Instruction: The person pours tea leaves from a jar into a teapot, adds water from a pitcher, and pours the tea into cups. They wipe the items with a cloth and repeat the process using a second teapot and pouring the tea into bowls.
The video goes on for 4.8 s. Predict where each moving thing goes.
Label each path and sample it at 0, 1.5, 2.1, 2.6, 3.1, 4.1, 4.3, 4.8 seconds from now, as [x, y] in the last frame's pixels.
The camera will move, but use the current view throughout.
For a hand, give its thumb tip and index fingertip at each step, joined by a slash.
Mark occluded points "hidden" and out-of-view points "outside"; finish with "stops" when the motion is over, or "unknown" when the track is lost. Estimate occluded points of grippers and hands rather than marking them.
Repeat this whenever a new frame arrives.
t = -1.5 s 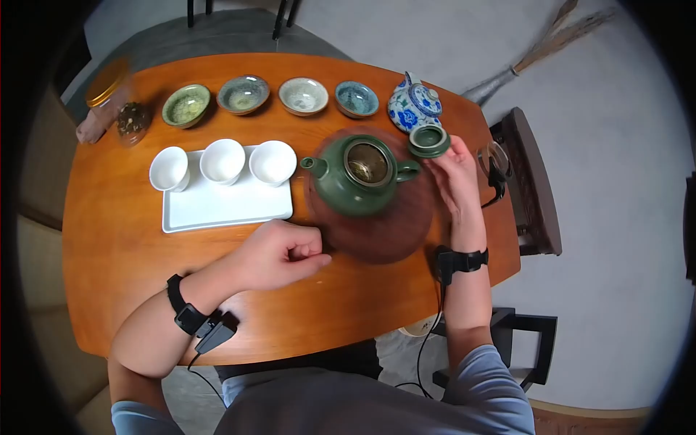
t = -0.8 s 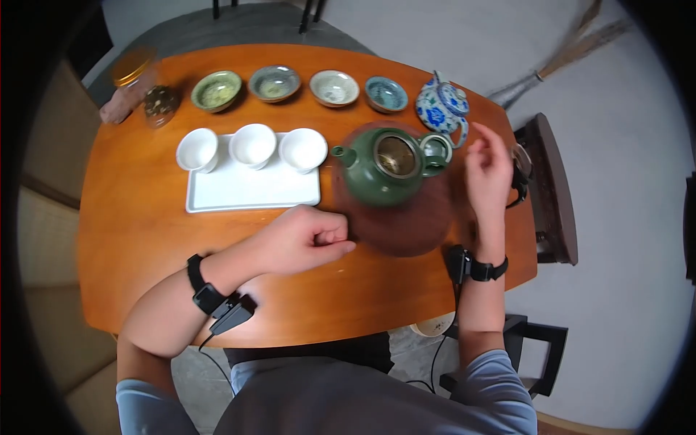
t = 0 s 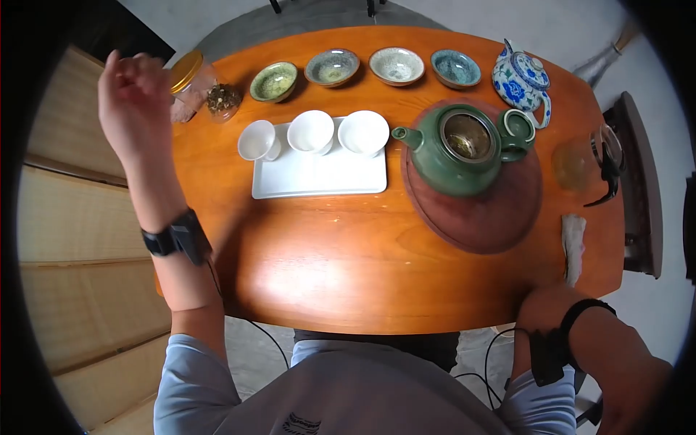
clear jar of tea leaves: [208, 92] [369, 144] [403, 157] [362, 96] [371, 89] [376, 91] [402, 121] [446, 150]
gold jar lid: [185, 72] [443, 131] [522, 62] outside [510, 5] [453, 40] [455, 67] [512, 95]
left hand: [115, 58]/[127, 78] [382, 214]/[361, 36] [383, 266]/[398, 112] [350, 131]/[393, 34] [358, 117]/[423, 50] [421, 175]/[381, 55] [419, 202]/[394, 66] [404, 251]/[413, 89]

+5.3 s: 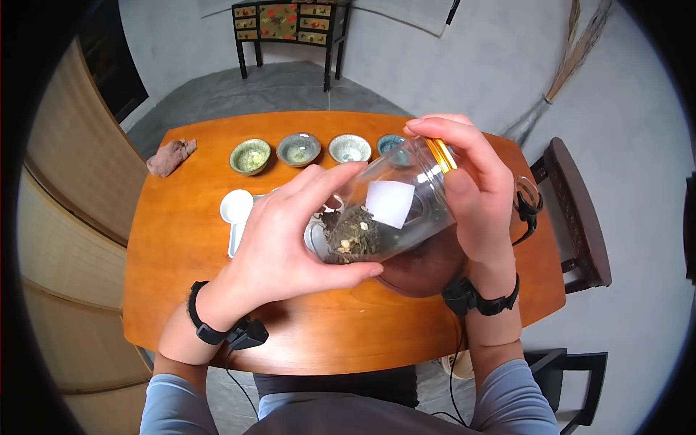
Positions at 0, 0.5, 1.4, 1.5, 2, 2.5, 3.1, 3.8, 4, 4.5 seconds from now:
clear jar of tea leaves: [383, 204] [391, 251] [385, 240] [384, 246] [381, 236] [381, 256] [377, 257] [367, 224] [360, 204] [194, 119]
gold jar lid: [442, 156] [471, 197] [461, 190] [464, 196] [451, 181] [459, 198] [455, 207] [420, 170] [417, 164] [174, 86]
left hand: [370, 259]/[363, 165] [353, 307]/[382, 222] [348, 300]/[365, 201] [345, 311]/[373, 217] [344, 296]/[368, 203] [335, 302]/[375, 226] [320, 286]/[383, 237] [353, 277]/[362, 213] [339, 257]/[344, 167] [208, 134]/[180, 110]
right hand: [443, 179]/[413, 126] [529, 267]/[435, 202] [484, 225]/[431, 187] [508, 254]/[431, 199] [481, 209]/[421, 150] [512, 260]/[419, 194] [505, 250]/[418, 181] [432, 179]/[394, 150] [419, 177]/[395, 129] [475, 179]/[463, 118]

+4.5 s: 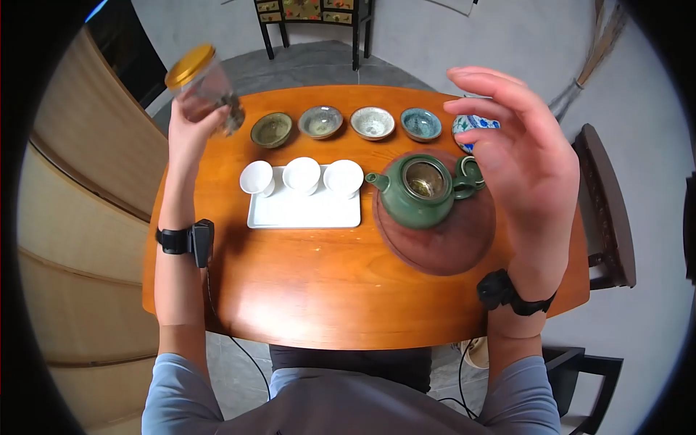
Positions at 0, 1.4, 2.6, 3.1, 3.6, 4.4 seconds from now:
clear jar of tea leaves: [211, 96] [214, 132] stops
gold jar lid: [190, 66] [197, 110] stops
glass pitcher with black handle: hidden [540, 187] [514, 162] [476, 164] [468, 177] [464, 176]
left hand: [225, 108]/[198, 88] [379, 301]/[371, 297] [373, 302]/[361, 296] stops
right hand: [486, 138]/[468, 71] [584, 178]/[565, 195] [554, 155]/[554, 166] [502, 153]/[511, 162] [488, 161]/[498, 145] [483, 164]/[488, 144]

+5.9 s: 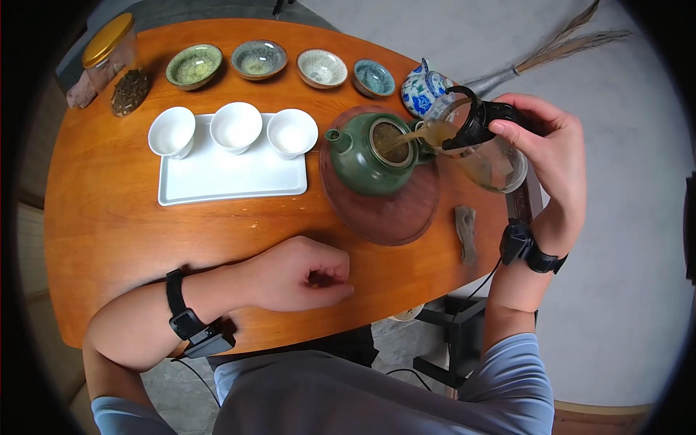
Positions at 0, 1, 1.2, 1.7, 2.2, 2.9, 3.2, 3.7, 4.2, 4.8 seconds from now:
glass pitcher with black handle: [475, 140] [468, 140] [460, 139] [474, 158] [514, 162] [480, 152] [490, 154] stops
right hand: [492, 123]/[496, 105] [483, 126]/[483, 104] [481, 130]/[483, 110] [520, 159]/[519, 142] [559, 173]/[544, 183] [514, 165]/[505, 165] [533, 181]/[525, 175] [620, 378]/[609, 376] [616, 368]/[612, 363] [615, 359]/[620, 348]

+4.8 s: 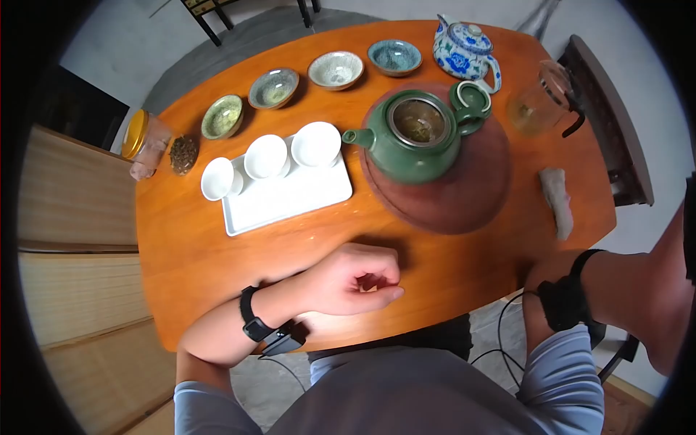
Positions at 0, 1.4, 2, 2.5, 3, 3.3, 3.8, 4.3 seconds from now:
green teapot lid: [471, 99] [471, 99] [483, 105] [479, 89] [420, 111] [417, 117] stops

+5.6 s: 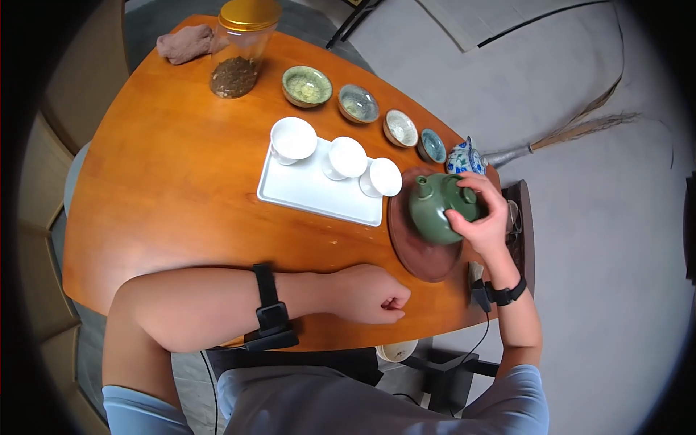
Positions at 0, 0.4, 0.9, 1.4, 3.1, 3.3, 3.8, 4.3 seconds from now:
green teapot lid: [464, 197] [455, 153] [400, 110] [381, 105] [367, 97] [369, 94] [373, 93] [375, 93]
green teapot: [444, 208] [435, 169] [392, 134] [380, 127] [372, 112] [374, 110] [379, 109] [380, 109]
right hand: [447, 212]/[462, 186] [436, 176]/[452, 136] [382, 140]/[391, 98] [365, 133]/[370, 93] [372, 126]/[358, 84] [374, 124]/[360, 82] stops

